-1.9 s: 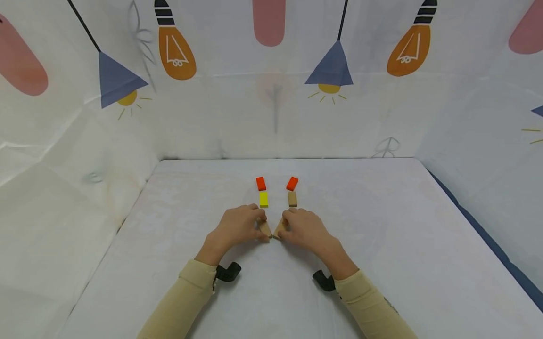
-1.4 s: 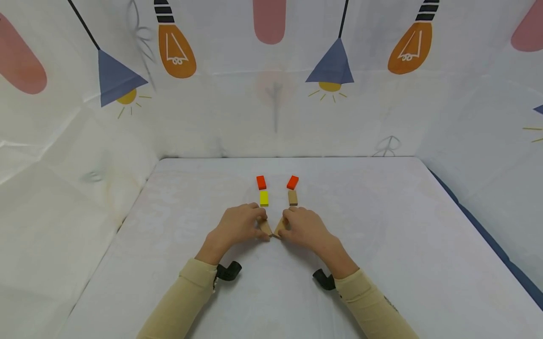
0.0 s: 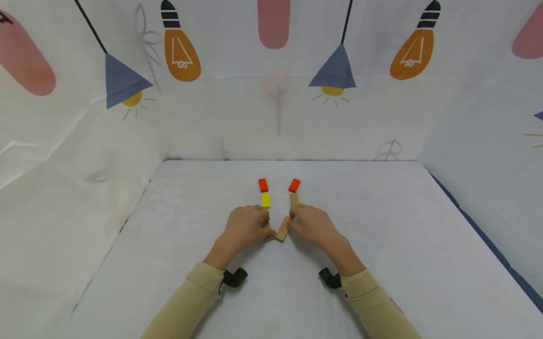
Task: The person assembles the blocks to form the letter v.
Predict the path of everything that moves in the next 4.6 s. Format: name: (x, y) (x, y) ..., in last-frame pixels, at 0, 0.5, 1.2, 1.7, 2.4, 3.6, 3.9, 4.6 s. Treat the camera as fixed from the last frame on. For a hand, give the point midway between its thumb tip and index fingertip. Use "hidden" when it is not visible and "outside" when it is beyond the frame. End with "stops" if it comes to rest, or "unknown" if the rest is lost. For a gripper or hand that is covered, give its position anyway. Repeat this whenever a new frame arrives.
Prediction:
right hand: (291, 225) (294, 223) (298, 220) (297, 212) (298, 202) (297, 206) stops

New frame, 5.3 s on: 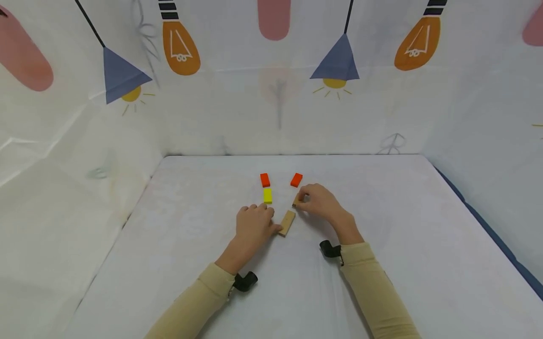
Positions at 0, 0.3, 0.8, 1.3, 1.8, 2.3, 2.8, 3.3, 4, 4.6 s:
right hand: (300, 205) (299, 207) (297, 208) (297, 208) (297, 207) (296, 208) (296, 209) (296, 210) (304, 199) (303, 187)

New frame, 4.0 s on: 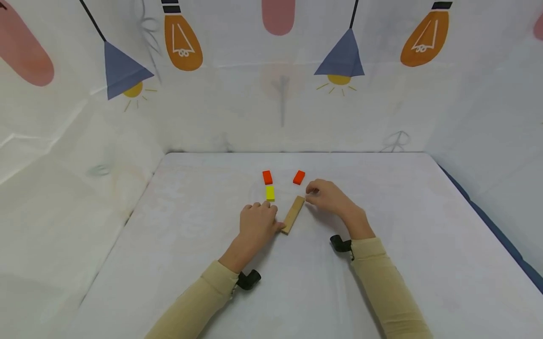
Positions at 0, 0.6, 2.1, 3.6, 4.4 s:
right hand: (308, 197) (307, 185) (301, 181) (310, 180) (310, 186)

